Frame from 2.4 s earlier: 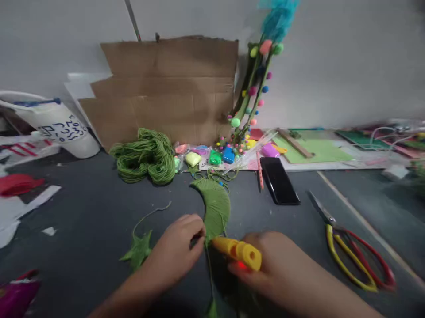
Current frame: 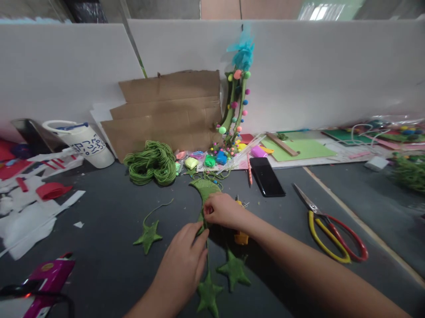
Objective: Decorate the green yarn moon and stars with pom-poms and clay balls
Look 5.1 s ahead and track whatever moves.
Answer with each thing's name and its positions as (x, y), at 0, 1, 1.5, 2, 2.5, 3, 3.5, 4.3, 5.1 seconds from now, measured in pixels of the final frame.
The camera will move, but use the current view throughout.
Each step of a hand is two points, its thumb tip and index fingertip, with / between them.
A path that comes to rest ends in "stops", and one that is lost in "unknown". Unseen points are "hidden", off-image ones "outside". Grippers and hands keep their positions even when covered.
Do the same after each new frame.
green yarn crescent moon: (208, 193) (205, 188) (207, 202) (210, 198) stops
green yarn star: (148, 236) (148, 236) (148, 236) (148, 236) (148, 232) (148, 229) (154, 235) (148, 241) (187, 265)
left hand: (201, 249)/(211, 232) (202, 250)/(210, 232) (201, 250)/(209, 234) (201, 243)/(210, 234) (185, 219)/(189, 217) (159, 227)/(147, 224) (161, 237)/(159, 220) (151, 226)/(171, 225) (185, 251)/(184, 249)
right hand: (209, 215)/(207, 217) (205, 216)/(206, 208) (199, 212)/(199, 197) (221, 209)/(219, 210) (224, 216)/(227, 219) (221, 223)/(222, 221) (189, 223)/(191, 223) (180, 230)/(170, 222) (230, 215)/(224, 217)

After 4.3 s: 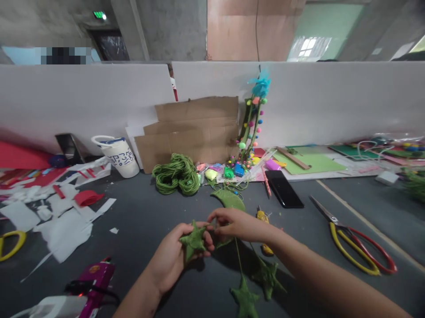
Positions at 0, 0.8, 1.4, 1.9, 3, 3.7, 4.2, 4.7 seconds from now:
green yarn star: (194, 242) (231, 267) (220, 292) (222, 309) (214, 310) (216, 307) stops
left hand: (194, 228)/(210, 228) (224, 255)/(221, 253) (208, 279)/(213, 280) (218, 286)/(223, 279) (215, 239)/(213, 243) (216, 257)/(224, 259) (215, 244)/(216, 244) (223, 235)/(221, 238)
right hand: (218, 234)/(207, 227) (261, 221)/(257, 223) (223, 225)/(220, 227) (221, 230)/(220, 232) (229, 240)/(225, 243) (223, 234)/(219, 236) (225, 234)/(220, 237) (228, 234)/(224, 237)

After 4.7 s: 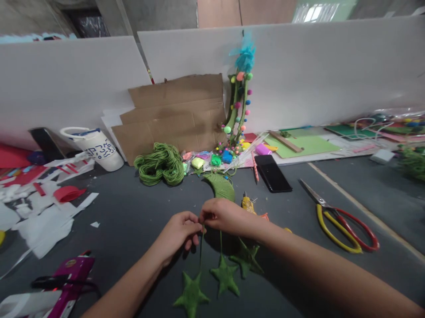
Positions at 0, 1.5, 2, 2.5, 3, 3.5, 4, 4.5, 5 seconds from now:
yellow hot glue gun: (252, 211) (252, 211) (252, 211) (252, 211) (252, 211) (254, 221) (234, 218) (213, 210) (211, 210)
green yarn crescent moon: (224, 191) (224, 195) (224, 191) (223, 193) (224, 192) (225, 197) (219, 195) (212, 191) (212, 192)
green yarn star: (191, 294) (194, 276) (194, 272) (194, 272) (194, 273) (192, 266) stops
left hand: (202, 224)/(200, 227) (201, 220)/(200, 223) (201, 217)/(201, 229) (202, 223)/(197, 220) (206, 226)/(203, 228) (199, 219)/(196, 223) (195, 220)/(194, 223) (193, 227)/(196, 229) (194, 225)/(197, 230)
right hand: (207, 223)/(203, 226) (206, 225)/(204, 229) (208, 220)/(204, 220) (205, 225)/(202, 225) (206, 218)/(206, 224) (275, 236)/(263, 224) (233, 235)/(241, 236) (217, 227)/(226, 235) (216, 227)/(224, 232)

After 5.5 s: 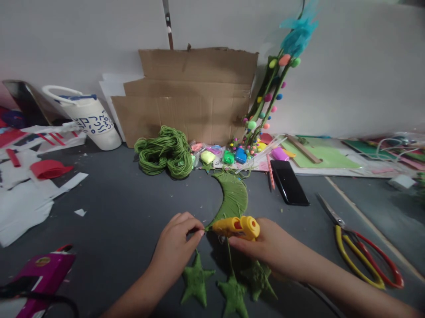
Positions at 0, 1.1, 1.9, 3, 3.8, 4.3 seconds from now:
yellow hot glue gun: (237, 227) (264, 226) (273, 218) stops
green yarn crescent moon: (234, 199) (232, 200) (244, 199) (238, 193) stops
green yarn star: (197, 280) (197, 280) (197, 284) (195, 290) (204, 279) hidden
left hand: (201, 230)/(204, 236) (199, 230)/(203, 236) (223, 246)/(218, 251) (211, 240)/(213, 250) (211, 243)/(209, 245) (215, 252)/(217, 235)
right hand: (231, 241)/(236, 246) (278, 251)/(271, 245) (227, 244)/(225, 241) (214, 222)/(212, 224) (210, 219)/(207, 222) (212, 221)/(208, 223)

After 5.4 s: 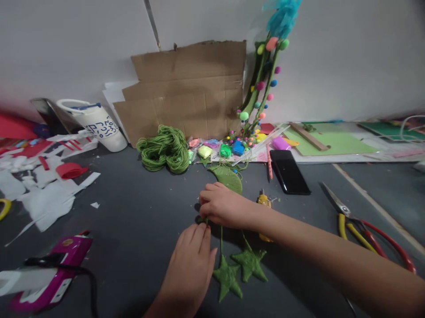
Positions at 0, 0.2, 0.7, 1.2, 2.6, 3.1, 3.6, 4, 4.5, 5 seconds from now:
green yarn crescent moon: (230, 182) (231, 182) (230, 182) (230, 179) (237, 176) stops
left hand: (211, 247)/(211, 229) (211, 248)/(211, 230) (199, 219)/(200, 221) (199, 219)/(200, 220) (205, 214)/(196, 209) (205, 209)/(203, 212) (208, 213)/(202, 211) stops
right hand: (207, 216)/(206, 218) (205, 215)/(208, 217) (204, 215)/(207, 217) (208, 213)/(207, 213) (206, 207)/(204, 208) (207, 207)/(205, 209) stops

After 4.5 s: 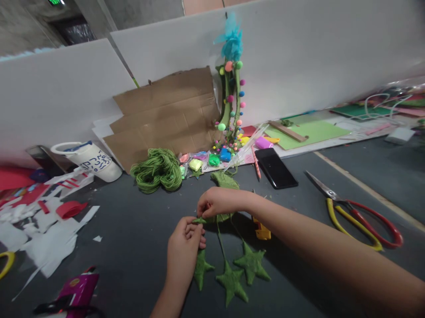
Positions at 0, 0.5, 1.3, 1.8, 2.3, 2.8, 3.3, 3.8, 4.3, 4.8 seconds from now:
yellow hot glue gun: (262, 229) (262, 229) (262, 229) (262, 229) (262, 229) (262, 229) (262, 229) (262, 229) (262, 220) (268, 206)
green yarn crescent moon: (227, 183) (228, 184) (228, 184) (230, 183) (231, 184) (230, 184) (231, 185) (224, 203) (231, 200) (229, 205)
right hand: (206, 217)/(200, 220) (205, 216)/(203, 220) (206, 218)/(198, 220) (204, 220)/(201, 221) (204, 221)/(202, 221) (203, 221)/(202, 222) (204, 222)/(202, 223) (235, 208)/(232, 208) (292, 233)/(272, 224) (258, 222)/(256, 218)

